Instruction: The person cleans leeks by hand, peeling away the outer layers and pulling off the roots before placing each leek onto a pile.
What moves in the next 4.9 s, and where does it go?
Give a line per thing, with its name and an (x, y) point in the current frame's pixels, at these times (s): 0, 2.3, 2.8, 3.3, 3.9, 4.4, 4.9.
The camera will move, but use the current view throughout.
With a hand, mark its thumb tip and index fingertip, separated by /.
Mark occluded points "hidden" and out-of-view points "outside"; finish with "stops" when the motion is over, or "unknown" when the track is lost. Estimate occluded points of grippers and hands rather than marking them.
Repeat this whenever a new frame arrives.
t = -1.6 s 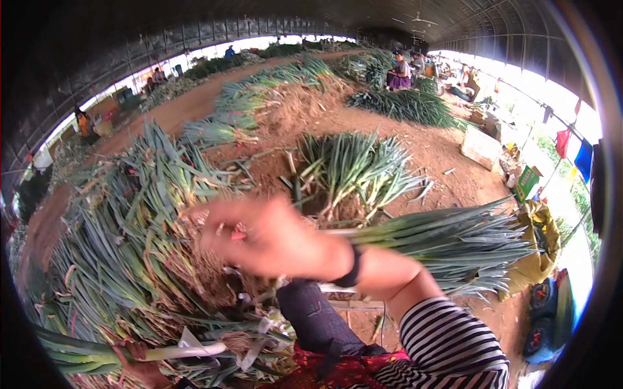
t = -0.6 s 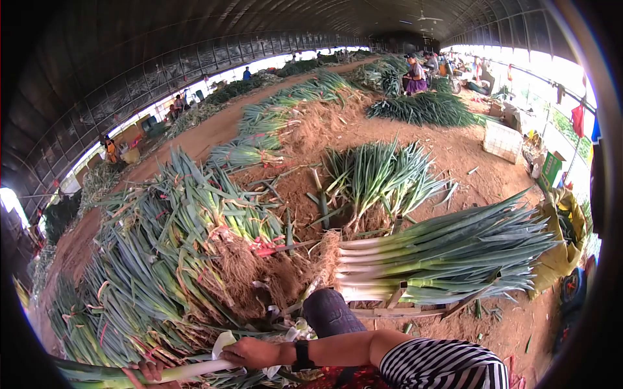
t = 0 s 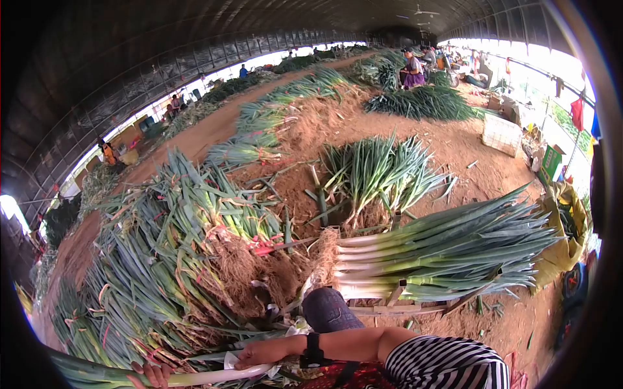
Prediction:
thick leek with long white stem: (154, 379) outside (145, 376) (138, 379) hidden hidden hidden
left hand: (146, 381)/(129, 368) outside (115, 372)/(129, 375) (135, 371)/(138, 367) unknown
right hand: (236, 365)/(244, 370) (286, 372)/(279, 379) (238, 309)/(238, 302) (239, 360)/(231, 346) (269, 355)/(255, 350) (240, 377)/(236, 374) outside

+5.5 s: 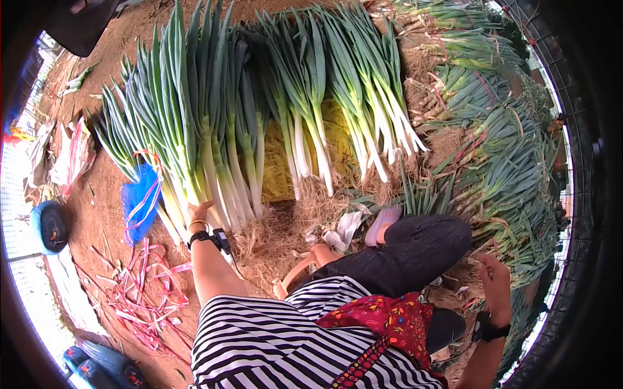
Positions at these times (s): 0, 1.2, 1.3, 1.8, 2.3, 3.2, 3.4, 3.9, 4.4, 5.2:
thick leek with long white stem: (190, 183) (193, 163) (180, 173) hidden hidden hidden hidden hidden hidden hidden
slender leek with curved stem: hidden hidden hidden hidden (501, 209) (501, 209) (501, 209) (490, 195) (541, 216) (523, 256)
left hand: (211, 203)/(191, 201) (201, 179)/(201, 178) (200, 179)/(195, 177) (261, 147)/(248, 131) (529, 254)/(534, 250) (514, 209)/(513, 207) (518, 206)/(518, 206) (516, 213)/(515, 213) (520, 204)/(519, 204) (527, 245)/(522, 248)
right hand: (482, 267)/(483, 259) (498, 276)/(499, 268) (502, 280)/(503, 272) (517, 310)/(518, 302) unknown

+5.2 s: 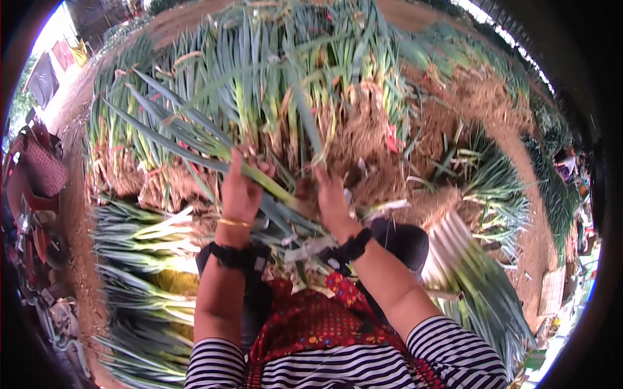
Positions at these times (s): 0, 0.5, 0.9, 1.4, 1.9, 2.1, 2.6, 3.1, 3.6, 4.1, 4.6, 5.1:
slender leek with curved stem: (241, 168) (218, 177) (205, 158) (227, 142) (196, 155) (185, 161) (177, 168) (190, 161) (187, 161) (205, 161) (206, 170) (213, 170)
left hand: (234, 150)/(250, 146) (191, 151)/(206, 150) (192, 140)/(195, 135) (234, 141)/(226, 127) (193, 143)/(190, 145) (180, 147)/(183, 154) (167, 153)/(170, 158) (185, 146)/(194, 150) (177, 145)/(189, 147) (198, 148)/(210, 144) (192, 151)/(212, 140) (198, 147)/(218, 153)
right hand: (317, 169)/(310, 170) (337, 193)/(335, 197) (309, 197)/(318, 173) (281, 181)/(277, 177) (304, 178)/(286, 189) (291, 240)/(285, 243) (332, 281)/(325, 254) (242, 181)/(245, 165) (243, 184)/(242, 191) (261, 201)/(260, 207) (257, 212)/(262, 223) (276, 198)/(279, 197)

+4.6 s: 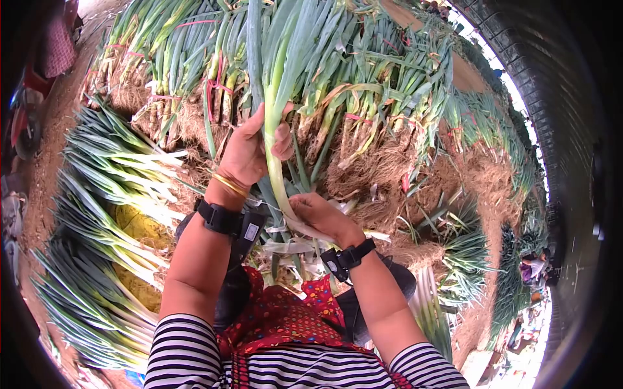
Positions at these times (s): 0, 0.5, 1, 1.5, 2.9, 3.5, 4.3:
slender leek with curved stem: (271, 136) (265, 136) (274, 131) (280, 135) (274, 131) (242, 131) (241, 119)
left hand: (258, 103)/(291, 105) (259, 101)/(277, 119) (282, 106)/(280, 104) (285, 110)/(288, 114) (279, 104)/(281, 109) (251, 97)/(249, 99) (236, 93)/(240, 85)
right hand: (288, 202)/(283, 214) (305, 192)/(304, 191) (301, 171)/(298, 167) (293, 142)/(291, 149) (281, 157)/(288, 147) (341, 170)/(339, 161) (311, 199)/(313, 188)

